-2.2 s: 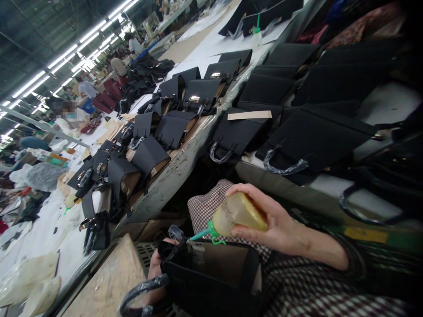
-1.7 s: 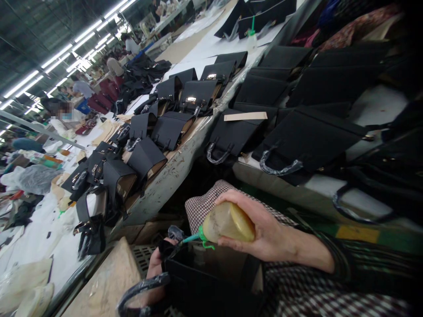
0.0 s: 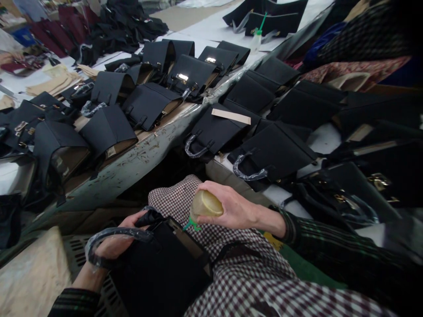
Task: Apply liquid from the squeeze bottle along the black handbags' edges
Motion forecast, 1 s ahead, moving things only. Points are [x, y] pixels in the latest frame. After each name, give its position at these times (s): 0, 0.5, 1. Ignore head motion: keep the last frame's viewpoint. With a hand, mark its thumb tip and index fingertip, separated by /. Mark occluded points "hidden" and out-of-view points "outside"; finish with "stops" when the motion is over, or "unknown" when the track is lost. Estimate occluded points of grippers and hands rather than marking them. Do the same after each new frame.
squeeze bottle with green nozzle: [205, 205] [214, 218] [217, 219]
right hand: [197, 223]/[196, 194] [207, 238]/[202, 209] [210, 233]/[210, 215]

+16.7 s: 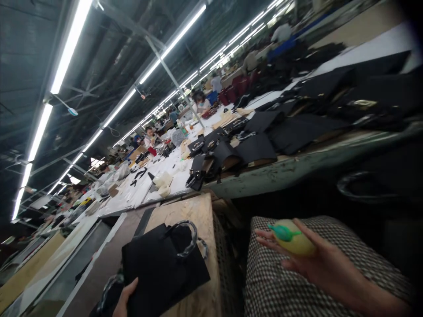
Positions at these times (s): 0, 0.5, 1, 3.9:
squeeze bottle with green nozzle: hidden [370, 262] outside outside
black handbag with wrapped handles: [162, 267] [216, 260] [271, 253] [289, 248]

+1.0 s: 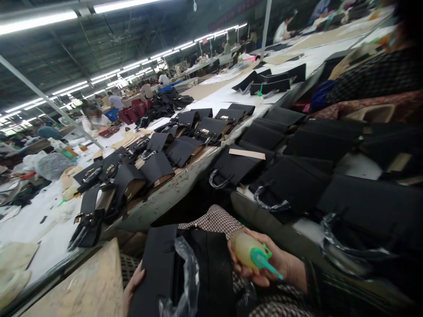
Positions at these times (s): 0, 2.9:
squeeze bottle with green nozzle: [249, 250] [261, 237]
black handbag with wrapped handles: [185, 273] [193, 261]
left hand: [144, 261]/[152, 254] [174, 250]/[176, 249]
right hand: [238, 228]/[232, 257] [254, 218]/[240, 245]

